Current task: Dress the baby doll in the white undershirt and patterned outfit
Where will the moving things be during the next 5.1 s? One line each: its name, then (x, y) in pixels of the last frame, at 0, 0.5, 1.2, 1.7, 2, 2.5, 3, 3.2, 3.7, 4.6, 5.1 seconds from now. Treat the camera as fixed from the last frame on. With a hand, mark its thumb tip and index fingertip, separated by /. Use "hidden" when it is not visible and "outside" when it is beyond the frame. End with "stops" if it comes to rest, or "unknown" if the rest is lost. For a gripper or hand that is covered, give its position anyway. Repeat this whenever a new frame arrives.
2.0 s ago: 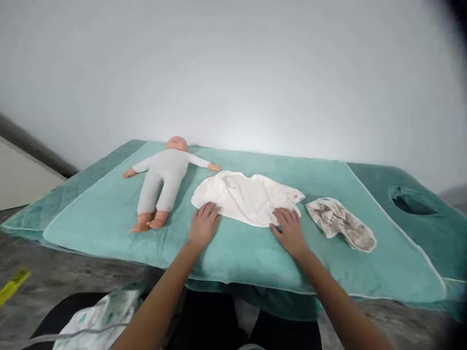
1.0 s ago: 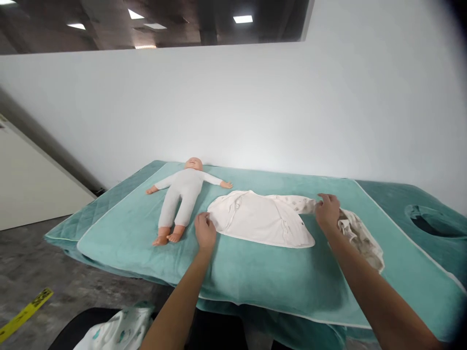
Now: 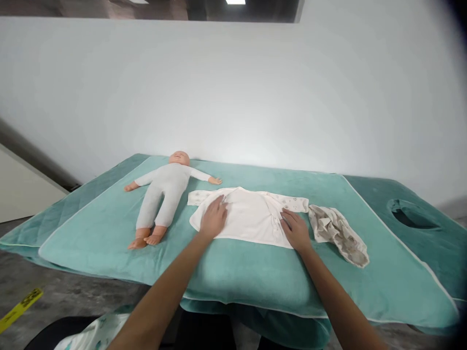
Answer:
baby doll: (168, 185) (168, 185) (168, 185) (168, 185) (168, 185) (169, 187) (210, 191) (252, 212) (253, 219) (254, 221) (254, 224)
white patterned baby shirt: (250, 215) (244, 214) (245, 215) (243, 215) (251, 218) (251, 218) (251, 218) (251, 218) (251, 218) (233, 214) (239, 215)
right hand: (282, 220)/(279, 213) (256, 211)/(259, 201) (230, 204)/(236, 196) unknown

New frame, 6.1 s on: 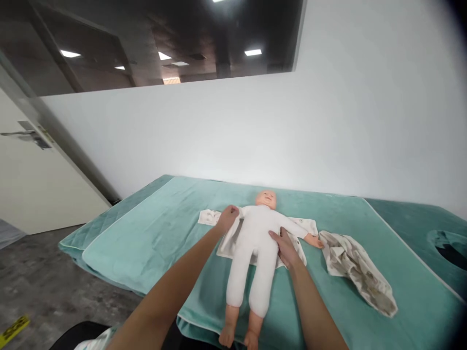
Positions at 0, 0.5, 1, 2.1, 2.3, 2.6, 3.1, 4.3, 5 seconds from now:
baby doll: (257, 239) (248, 241) (244, 237) (235, 236) (238, 237) (242, 239) (241, 236) (249, 228) (249, 228)
white patterned baby shirt: (255, 231) (261, 232) (261, 231) (265, 237) (269, 237) (262, 234) (247, 230) (256, 219) (253, 218)
left hand: (238, 209)/(239, 211) (254, 216)/(259, 212) (253, 225)/(257, 218) (259, 211)/(266, 213) (268, 219)/(270, 217) (278, 220)/(281, 217) (251, 208)/(255, 210) (235, 216)/(235, 214) (213, 220)/(215, 211)
right hand: (271, 230)/(270, 220) (260, 229)/(261, 222) (261, 231)/(260, 219) (300, 219)/(304, 228) (304, 217)/(304, 223) (276, 231)/(275, 221) (255, 240)/(251, 224) (274, 217)/(273, 221) (256, 192)/(255, 193)

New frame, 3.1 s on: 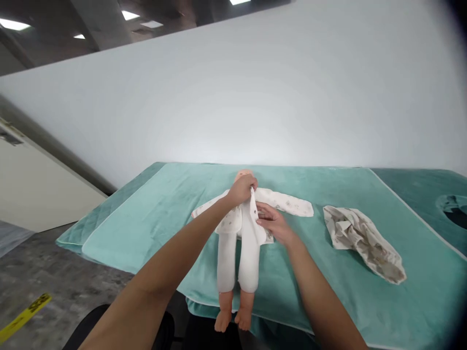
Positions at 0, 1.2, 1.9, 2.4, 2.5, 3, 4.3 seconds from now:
baby doll: (240, 220) (249, 210) stops
white patterned baby shirt: (247, 212) (254, 199) (252, 199) stops
left hand: (249, 190)/(254, 191) (233, 198)/(233, 197) (211, 205)/(211, 195) (204, 200)/(206, 191) (204, 201)/(206, 193) (214, 212)/(217, 206) (206, 209)/(209, 203)
right hand: (255, 223)/(250, 207) (275, 196)/(274, 200) (254, 172)/(253, 173) (249, 216)/(250, 201) (253, 228)/(252, 212) (311, 248)/(314, 234) (371, 212)/(389, 221)

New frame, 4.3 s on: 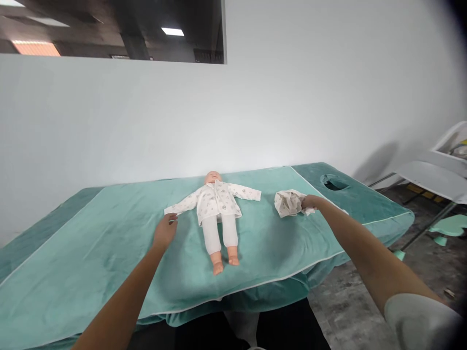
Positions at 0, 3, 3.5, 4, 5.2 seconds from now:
patterned baby pants: (293, 203) (198, 210) (206, 209) (208, 209) (226, 230)
right hand: (291, 189)/(299, 191) (207, 191)/(215, 198) (217, 220)/(215, 217) (218, 218)/(218, 214) (239, 220)/(230, 227)

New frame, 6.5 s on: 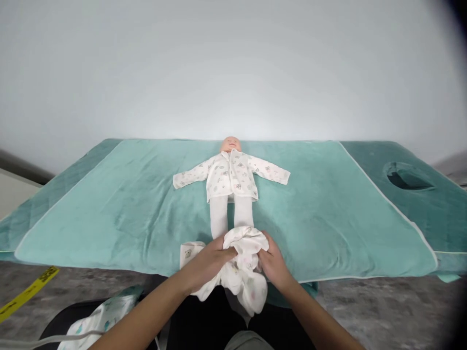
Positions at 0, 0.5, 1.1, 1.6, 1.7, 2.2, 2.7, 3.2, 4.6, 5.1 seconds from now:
patterned baby pants: (237, 267) (236, 226) (232, 214) (205, 206) (212, 211) (178, 217) (177, 223) (167, 222) (176, 218) (177, 221)
left hand: (243, 248)/(247, 236) (242, 196)/(243, 196) (235, 193)/(239, 189) (213, 183)/(219, 179) (215, 185)/(221, 181) (208, 194)/(217, 189) (213, 199)/(216, 192) (209, 189)/(215, 191) (207, 192)/(216, 189) (211, 204)/(221, 196)
right hand: (254, 241)/(252, 242) (256, 199)/(254, 198) (257, 194)/(256, 189) unknown

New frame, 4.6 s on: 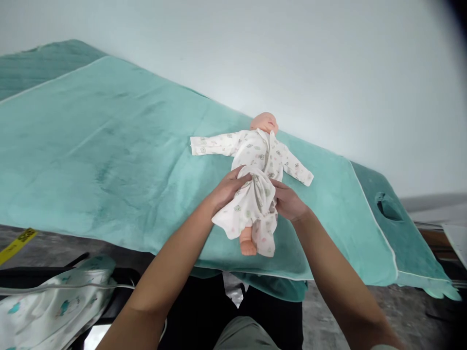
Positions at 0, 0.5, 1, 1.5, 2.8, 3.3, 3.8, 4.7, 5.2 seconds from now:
patterned baby pants: (250, 207) (252, 211) (256, 212) (269, 253) (284, 232) (277, 237) (277, 237) (269, 208) (268, 193)
left hand: (255, 176)/(257, 173) (262, 193)/(264, 184) (258, 182)/(262, 180) (254, 240)/(252, 225) (236, 173)/(232, 181) (260, 177)/(264, 171) (233, 170)/(229, 171) (250, 155)/(243, 157) (248, 158)/(245, 155)
right hand: (264, 190)/(256, 185) (265, 185)/(257, 184) (260, 203)/(252, 194) (258, 222)/(260, 223) (260, 210)/(264, 198) (270, 176)/(272, 171) (299, 192)/(296, 190) (287, 164)/(288, 169) (280, 162)/(280, 165)

